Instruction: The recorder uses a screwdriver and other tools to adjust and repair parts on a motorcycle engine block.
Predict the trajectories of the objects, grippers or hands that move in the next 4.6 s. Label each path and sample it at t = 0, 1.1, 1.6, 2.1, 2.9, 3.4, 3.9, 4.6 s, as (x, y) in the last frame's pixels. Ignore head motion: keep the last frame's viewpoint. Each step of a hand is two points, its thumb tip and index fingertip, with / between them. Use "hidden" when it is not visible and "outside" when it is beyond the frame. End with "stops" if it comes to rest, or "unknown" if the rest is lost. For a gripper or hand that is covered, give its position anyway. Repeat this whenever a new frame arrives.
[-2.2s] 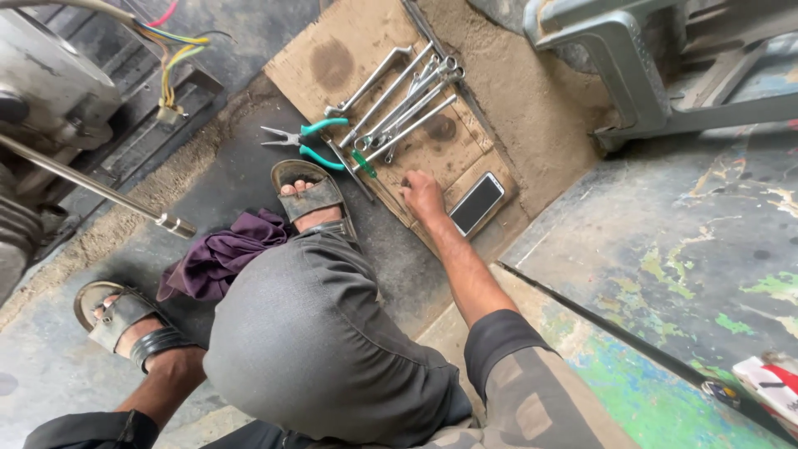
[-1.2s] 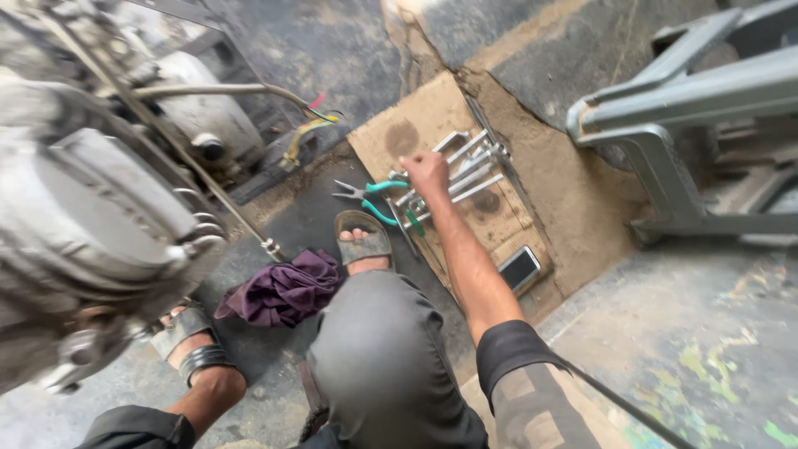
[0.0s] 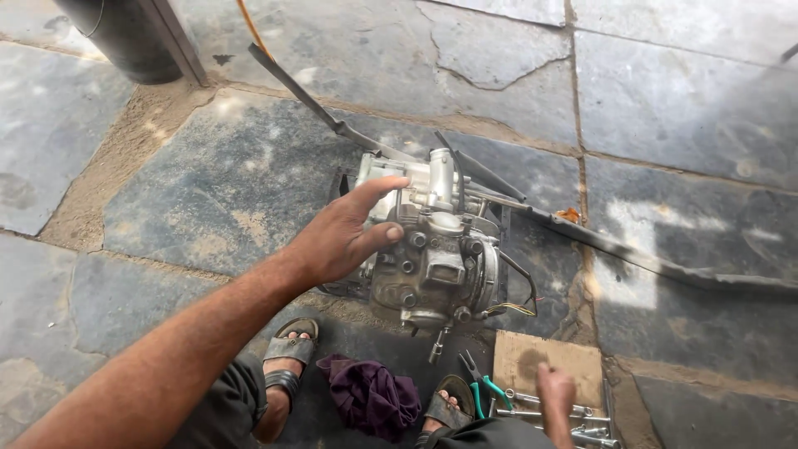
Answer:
small metal bolt: hidden (425, 294) (370, 289) (401, 331) (385, 309) (386, 302) (388, 305) (396, 296)
left hand: (399, 229)/(401, 182) (413, 307)/(416, 285) (364, 299)/(366, 277) (388, 351)/(384, 329) (389, 328)/(373, 304) (393, 325)/(374, 299) (389, 320)/(382, 291) (385, 299)/(383, 287)
right hand: (544, 367)/(543, 380) (441, 302)/(427, 311) (386, 365)/(374, 357) (403, 333)/(390, 323) (407, 306)/(399, 289) (410, 305)/(402, 286) (406, 313)/(401, 297) (410, 307)/(406, 289)

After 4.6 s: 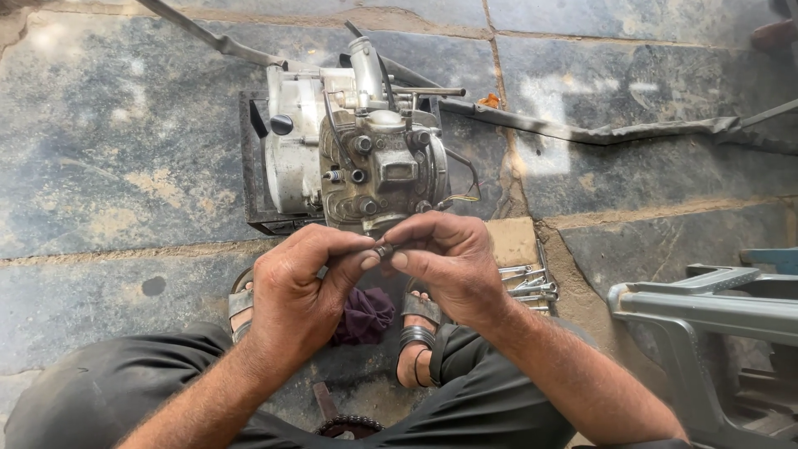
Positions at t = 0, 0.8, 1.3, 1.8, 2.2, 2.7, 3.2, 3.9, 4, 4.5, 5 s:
small metal bolt: (383, 251) (383, 254) (391, 247) (392, 251) (387, 256) (396, 256) (394, 261) (400, 264) (399, 265) (392, 263) (389, 255)
left hand: (373, 258)/(365, 244) (372, 255)/(375, 248) (373, 253)/(378, 243) (372, 251)/(385, 250) (375, 256)/(386, 254) (375, 258)/(382, 252) (378, 264)/(378, 258) (379, 269)/(383, 266) (380, 273)/(382, 265) (378, 264)/(384, 268) (392, 290)/(384, 234)
right hand: (401, 258)/(390, 240) (395, 266)/(393, 247) (391, 257)/(403, 234) (389, 261)/(396, 241) (387, 266)/(386, 244) (391, 267)/(392, 248) (388, 273)/(390, 250) (392, 275)/(395, 258) (389, 278)/(393, 259) (382, 281)/(383, 252) (404, 266)/(405, 248)

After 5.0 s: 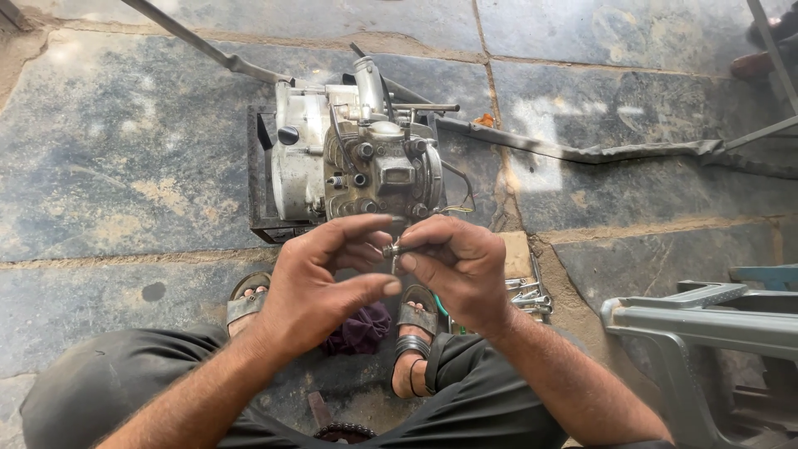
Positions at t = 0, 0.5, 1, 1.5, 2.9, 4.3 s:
small metal bolt: (391, 251) (391, 256) (387, 268) (397, 248) (416, 263) (406, 228)
left hand: (394, 282)/(388, 230) (388, 274)/(386, 244) (377, 283)/(381, 259) (383, 270)/(374, 196) (410, 269)/(385, 212) (367, 253)/(357, 167)
right hand: (406, 261)/(407, 244) (409, 262)/(407, 252) (401, 274)/(404, 271) (417, 253)/(417, 248) (403, 271)/(381, 254) (407, 229)/(411, 222)

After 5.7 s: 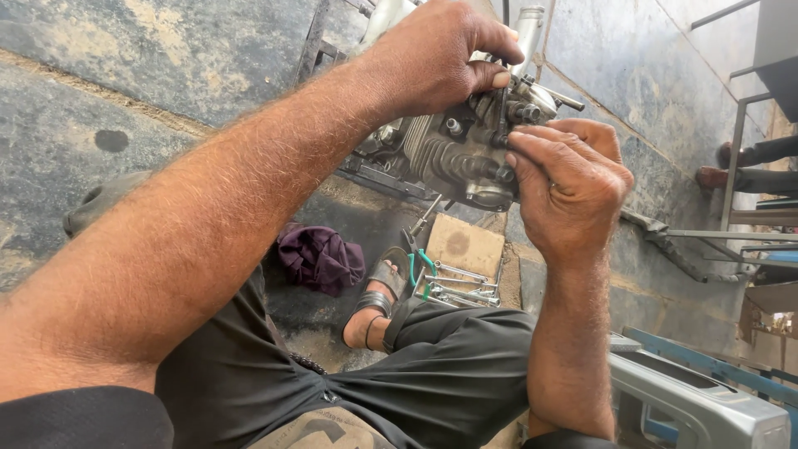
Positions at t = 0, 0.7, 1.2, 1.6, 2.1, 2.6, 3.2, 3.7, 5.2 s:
thin curved metal oil pipe: (504, 105) (508, 104) (509, 100) (511, 97) (512, 94) (510, 95) (513, 97) (520, 97) (503, 100)
left hand: (508, 80)/(516, 54) (511, 75)/(516, 50) (508, 73)/(517, 55) (512, 69)/(520, 58) (511, 69)/(524, 56) (511, 69)/(525, 57) (514, 66)/(528, 55) (524, 75)/(539, 60) (507, 82)/(526, 69)
right hand: (510, 151)/(514, 141) (518, 149)/(514, 138) (511, 151)/(521, 145) (504, 139)/(529, 137) (514, 150)/(518, 137) (513, 137)/(532, 137) (507, 147)/(536, 147) (518, 153)/(544, 160) (504, 146)/(530, 146)

